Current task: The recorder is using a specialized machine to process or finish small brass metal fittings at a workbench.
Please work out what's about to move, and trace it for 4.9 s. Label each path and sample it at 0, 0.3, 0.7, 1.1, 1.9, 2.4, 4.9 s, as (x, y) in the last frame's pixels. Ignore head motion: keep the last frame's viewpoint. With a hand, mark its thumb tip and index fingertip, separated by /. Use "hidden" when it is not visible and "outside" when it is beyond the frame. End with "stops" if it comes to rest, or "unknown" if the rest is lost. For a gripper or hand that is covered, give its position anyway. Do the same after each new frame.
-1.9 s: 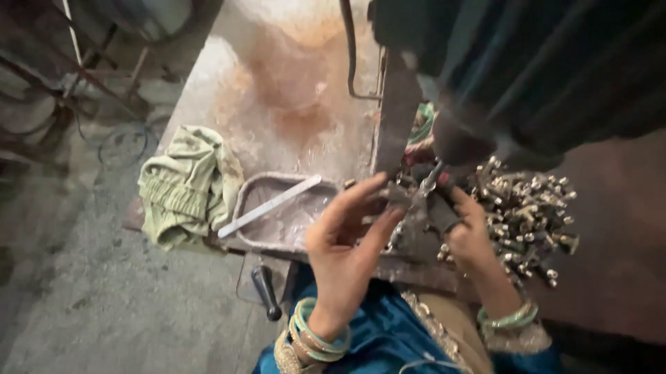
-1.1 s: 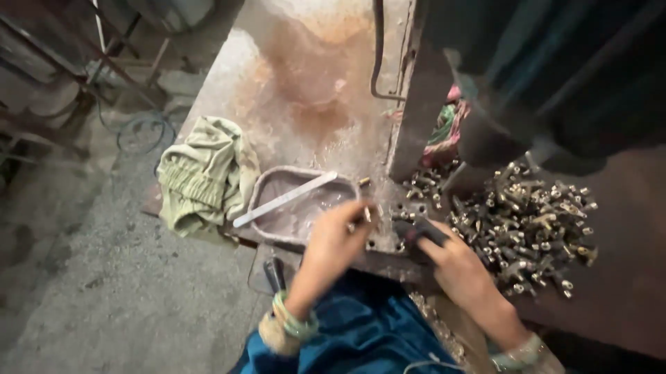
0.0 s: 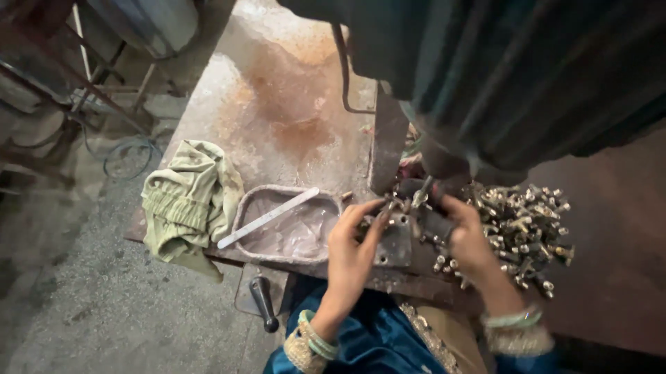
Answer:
black hand clamp with red band: (433, 216) (420, 208) (431, 207) (424, 201) (418, 203) (419, 208) (416, 199)
small brass valve fitting: (419, 198) (413, 186) (420, 184) (414, 179) (409, 181) (407, 188) (405, 177)
left hand: (387, 218)/(384, 199) (381, 263)/(381, 247) (371, 278)/(369, 263) (380, 280)/(377, 264) (364, 260)/(372, 248) (330, 204)/(331, 189) unknown
right hand: (447, 226)/(432, 189) (411, 218)/(402, 195) (425, 207)/(416, 183) (422, 210)/(412, 183) (423, 222)/(407, 189) (422, 220)/(403, 193) (417, 202)/(405, 178)

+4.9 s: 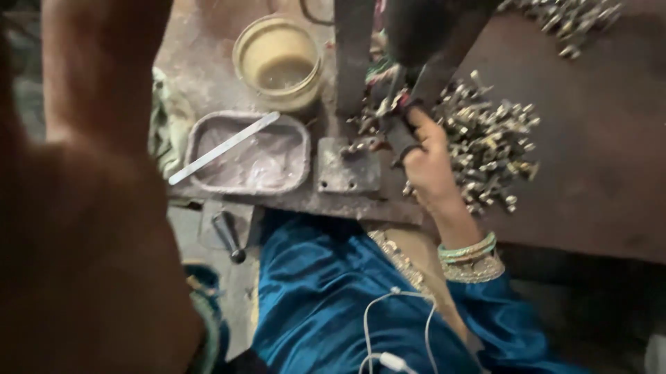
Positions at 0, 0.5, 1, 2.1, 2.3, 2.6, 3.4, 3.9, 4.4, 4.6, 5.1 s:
black hand clamp with red band: (400, 130) (410, 136) (402, 139) (406, 143) (399, 140) (415, 135) (420, 136) (427, 128) (427, 130) (428, 131) (424, 147)
small brass valve fitting: (388, 105) (399, 108) (393, 116) (397, 119) (389, 115) (391, 122) (396, 122) (402, 112) (405, 113) (405, 114) (415, 124)
small brass valve fitting: hidden hidden hidden hidden hidden (409, 169) hidden hidden hidden hidden (354, 193)
right hand: (400, 134)/(387, 107) (413, 152)/(405, 116) (410, 150)/(403, 117) (409, 157)/(401, 121) (407, 163)/(405, 127) (416, 139)/(409, 111) (419, 146)/(392, 120) (417, 138)/(398, 119) (424, 140)/(397, 112) (423, 145)/(402, 113) (426, 162)/(423, 128)

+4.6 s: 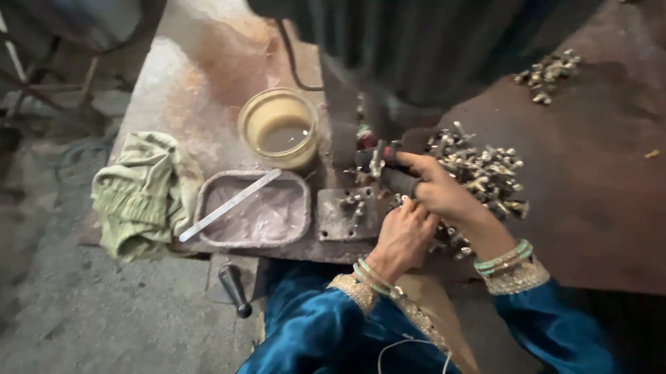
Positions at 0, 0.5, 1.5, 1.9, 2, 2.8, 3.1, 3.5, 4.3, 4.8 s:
black hand clamp with red band: (398, 177) (399, 190) (375, 194) (382, 187) (380, 190) (381, 184) (384, 188) (389, 217) (376, 202) (391, 193)
small brass valve fitting: (376, 163) (388, 170) (364, 176) (370, 169) (370, 167) (369, 164) (374, 166) (371, 205) hidden hidden
small brass valve fitting: hidden (337, 238) (316, 251) (331, 231) (328, 224) (318, 221) (318, 213) (334, 192) (351, 198) (374, 177)
left hand: (423, 234)/(430, 217) (332, 246)/(338, 235) (325, 249)/(324, 239) (339, 239)/(333, 229) (335, 229)/(329, 218) (327, 229)/(321, 208) (328, 219)/(321, 196) (321, 216)/(337, 187) (347, 208)/(341, 186) (359, 203)/(358, 183)
right hand: (395, 188)/(373, 163) (403, 203)/(396, 172) (377, 202)/(360, 176) (379, 195)/(366, 165) (380, 193)/(367, 162) (384, 198)/(368, 166) (384, 193)/(370, 169) (396, 222)/(393, 197) (383, 226)/(373, 188) (397, 206)/(387, 177)

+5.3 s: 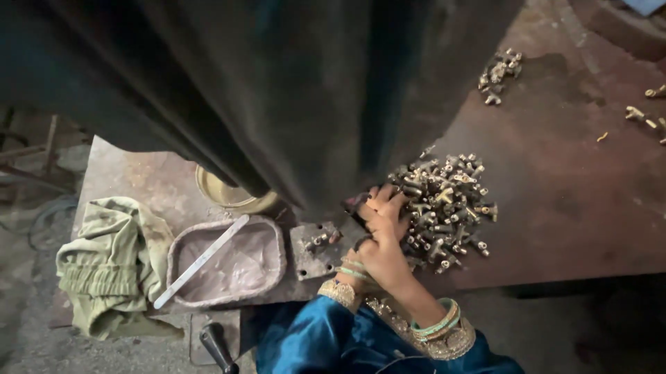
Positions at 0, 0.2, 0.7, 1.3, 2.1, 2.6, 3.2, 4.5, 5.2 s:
black hand clamp with red band: (356, 220) (350, 218) (361, 208) (364, 206) (363, 205) (360, 209) (368, 219) (355, 224) (355, 215)
small brass valve fitting: (338, 203) (335, 202) (337, 204) (343, 194) (341, 196) (338, 197) (353, 198) (342, 204) (341, 196)
small brass valve fitting: hidden hidden (379, 319) (341, 247) (356, 255) (327, 262) (337, 264) (302, 296) (305, 236)
left hand: (387, 267)/(391, 243) (390, 257)/(393, 228) (373, 306)/(383, 295) (347, 281)/(353, 248) (349, 283)/(355, 256) (333, 274)/(329, 249) (335, 292)/(339, 270) (314, 289)/(309, 281) (307, 250)/(302, 231)
right hand: (367, 238)/(357, 206) (366, 238)/(356, 204) (354, 214)/(336, 200) (353, 213)/(338, 201) (356, 212)/(340, 195) (357, 218)/(334, 198) (363, 224)/(353, 205) (358, 231)/(339, 206) (357, 221)/(339, 197)

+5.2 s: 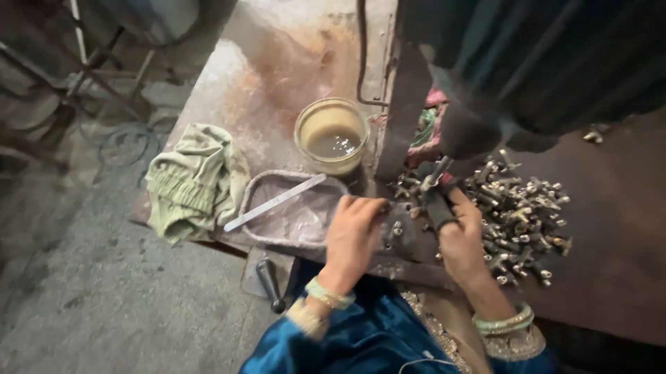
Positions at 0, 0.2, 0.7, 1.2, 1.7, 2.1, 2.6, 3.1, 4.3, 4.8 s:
black hand clamp with red band: (437, 205) (434, 207) (435, 213) (427, 227) (411, 241) (431, 215) (422, 213) (444, 200) (439, 205) (437, 212)
small brass valve fitting: (429, 183) (428, 187) (426, 193) (413, 211) hidden hidden hidden hidden hidden hidden
small brass valve fitting: (383, 210) (368, 218) (373, 216) (374, 203) (346, 188) (427, 189) (407, 193) (423, 187) (430, 185) (428, 191)
small brass valve fitting: hidden hidden hidden hidden hidden hidden hidden (423, 304) (385, 241) (331, 232)
left hand: (380, 223)/(382, 204) (375, 227)/(368, 205) (382, 225)/(376, 200) (378, 222)/(385, 200) (358, 193)/(357, 171) (420, 200)/(418, 179) (454, 265)/(458, 252) (425, 283)/(427, 283) (379, 261)/(389, 246) (324, 235)/(330, 229)
right hand: (437, 210)/(426, 183) (436, 216)/(424, 189) (433, 212)/(424, 191) (426, 251)/(417, 223) (426, 260)/(409, 229) (435, 232)/(442, 202) (435, 232)/(437, 201) (435, 205)/(420, 189) (442, 226)/(437, 189) (431, 216)/(424, 191)

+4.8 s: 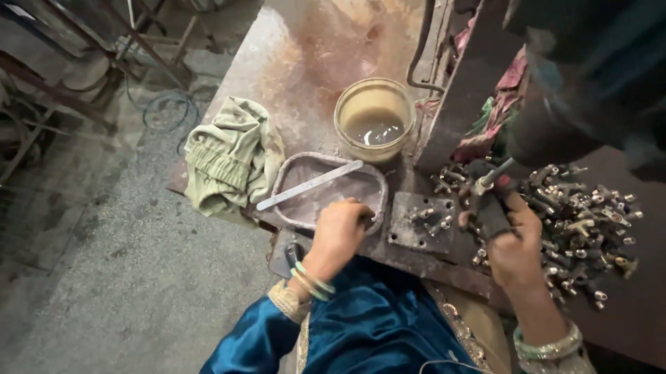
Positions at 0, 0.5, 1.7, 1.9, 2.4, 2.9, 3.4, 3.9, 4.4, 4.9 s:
black hand clamp with red band: (491, 210) (477, 211) (486, 204) (487, 205) (467, 205) (450, 244) (476, 214) (462, 221) (458, 205) (491, 198)
small brass valve fitting: (483, 186) (471, 188) (477, 181) (481, 181) (463, 181) hidden hidden hidden hidden hidden
small brass valve fitting: (366, 219) (399, 246) (404, 223) (402, 224) (395, 209) (388, 191) (472, 186) (445, 194) (449, 181) (463, 187)
left hand: (360, 222)/(366, 216) (409, 247)/(408, 236) (412, 234)/(408, 211) (413, 233)/(409, 210) (453, 212)/(479, 186) (406, 191)/(407, 171) (469, 205)/(464, 179) (485, 275)/(499, 255) (567, 236)/(565, 217) (477, 278)/(484, 262)
right hand: (483, 214)/(478, 185) (480, 227)/(469, 188) (482, 211)/(474, 183) (484, 214)/(472, 184) (473, 224)/(474, 194) (466, 269)/(457, 237) (466, 222)/(466, 187) (472, 232)/(475, 212) (466, 230)/(461, 190) (483, 206)/(459, 184)

